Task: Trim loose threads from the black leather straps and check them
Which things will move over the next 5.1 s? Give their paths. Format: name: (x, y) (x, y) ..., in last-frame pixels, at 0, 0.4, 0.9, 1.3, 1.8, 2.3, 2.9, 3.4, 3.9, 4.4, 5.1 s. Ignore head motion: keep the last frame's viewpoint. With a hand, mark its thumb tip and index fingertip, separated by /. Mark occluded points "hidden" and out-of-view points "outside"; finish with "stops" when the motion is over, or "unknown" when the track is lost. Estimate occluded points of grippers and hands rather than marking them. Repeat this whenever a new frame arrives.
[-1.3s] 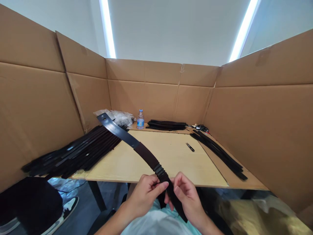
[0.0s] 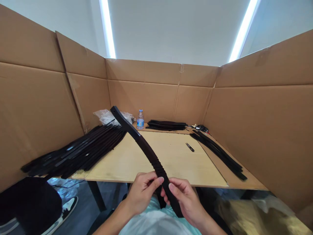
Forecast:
black leather strap with cord-wrapped middle: (154, 160) (155, 158) (158, 156) (155, 160) (156, 159) (154, 161) (155, 165) (154, 166) (155, 170) (157, 173) (154, 173)
left hand: (164, 179)/(163, 193) (167, 183)/(168, 191) (167, 181)/(165, 192) (169, 186)/(171, 189) (171, 182)/(170, 181) (173, 183)/(170, 185) (170, 182)/(168, 183) (173, 183)/(172, 184) (171, 183)/(169, 186) (172, 191)/(172, 191) (172, 196)/(169, 191)
right hand: (169, 184)/(162, 187) (165, 195)/(167, 188) (171, 182)/(173, 187) (166, 189)/(164, 185) (170, 178)/(163, 182) (168, 178)/(164, 189) (169, 176)/(168, 193) (169, 176)/(168, 194) (168, 177)/(170, 198) (174, 179)/(167, 202) (174, 183)/(170, 210)

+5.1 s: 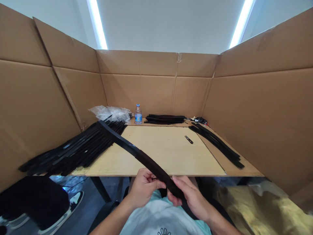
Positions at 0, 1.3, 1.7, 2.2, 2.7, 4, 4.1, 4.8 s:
black leather strap with cord-wrapped middle: (153, 166) (160, 158) (162, 156) (162, 157) (162, 155) (155, 157) (155, 156) (154, 159)
left hand: (170, 187)/(167, 183) (167, 178)/(161, 179) (168, 175)/(160, 180) (167, 172)/(161, 176) (167, 169)/(162, 176) (168, 178)/(161, 174) (168, 177)/(161, 175) (170, 179)/(164, 173)
right hand: (172, 175)/(169, 200) (168, 175)/(172, 181) (169, 170)/(168, 190) (171, 166)/(163, 184) (170, 165)/(163, 179) (163, 181)/(163, 175) (162, 183)/(165, 180) (164, 181)/(162, 173)

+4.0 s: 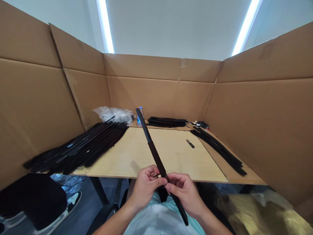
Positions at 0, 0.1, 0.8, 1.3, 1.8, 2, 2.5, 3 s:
right hand: (165, 184)/(164, 179) (164, 187)/(166, 184) (166, 184)/(164, 176) (170, 179)/(168, 179) (161, 190)/(169, 181) (166, 184)/(175, 185) (166, 186)/(164, 181) (170, 179)/(168, 173)

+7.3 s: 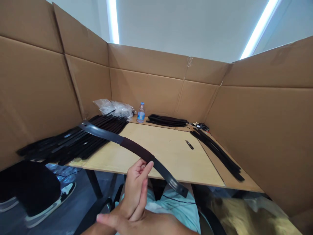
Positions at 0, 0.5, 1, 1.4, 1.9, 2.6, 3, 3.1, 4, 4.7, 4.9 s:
black leather strap with cord-wrapped middle: (138, 150) (137, 150) (146, 150) (159, 155) (170, 147) (162, 157) (170, 153) (168, 154) (163, 156) (157, 159) (157, 158)
left hand: (152, 161)/(150, 168) (151, 161)/(148, 170) (159, 163)/(156, 170) (169, 176)/(171, 179) (184, 216)/(179, 173) (192, 187)/(187, 173) (167, 185)/(164, 172) (167, 178)/(163, 169) (169, 177)/(167, 178) (168, 179)/(166, 182) (170, 179)/(165, 183)

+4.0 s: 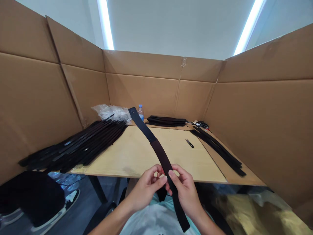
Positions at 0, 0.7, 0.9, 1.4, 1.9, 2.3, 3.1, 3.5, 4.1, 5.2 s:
black leather strap with cord-wrapped middle: (162, 157) (156, 160) (156, 159) (156, 157) (157, 159) (157, 158) (158, 161) (159, 161) (161, 158) (154, 158)
left hand: (169, 177)/(168, 178) (168, 179)/(167, 182) (170, 178)/(166, 183) (166, 174)/(163, 180) (169, 177)/(160, 183) (169, 177)/(159, 181) (167, 191)/(168, 182) (168, 184)/(166, 186) (168, 177)/(163, 187) (171, 184)/(169, 184)
right hand: (167, 170)/(164, 172) (167, 171)/(164, 184) (168, 170)/(167, 186) (169, 172)/(161, 181) (170, 170)/(164, 182) (170, 175)/(163, 172) (166, 188)/(161, 178) (165, 182)/(163, 175) (168, 172)/(166, 193) (166, 184)/(160, 169)

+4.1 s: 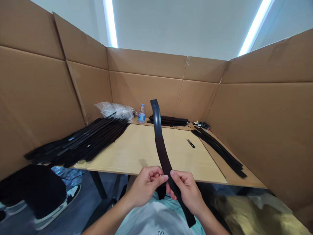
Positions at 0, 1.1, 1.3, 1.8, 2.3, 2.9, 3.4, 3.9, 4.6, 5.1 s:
black leather strap with cord-wrapped middle: (163, 156) (157, 156) (156, 159) (158, 157) (158, 158) (157, 155) (160, 156) (164, 156) (156, 158) (155, 155)
left hand: (170, 176)/(164, 185) (173, 182)/(170, 182) (174, 187)/(173, 186) (172, 178)/(174, 178) (169, 177)/(175, 172) (168, 176)/(170, 181) (171, 177)/(175, 175) (170, 178)/(167, 184) (172, 180)/(170, 178) (168, 174)/(161, 180)
right hand: (170, 170)/(167, 191) (168, 181)/(162, 167) (166, 188)/(161, 174) (166, 185)/(163, 172) (167, 180)/(162, 168) (172, 182)/(167, 167) (165, 193)/(162, 172) (167, 185)/(171, 180) (166, 189)/(165, 181) (171, 179)/(169, 177)

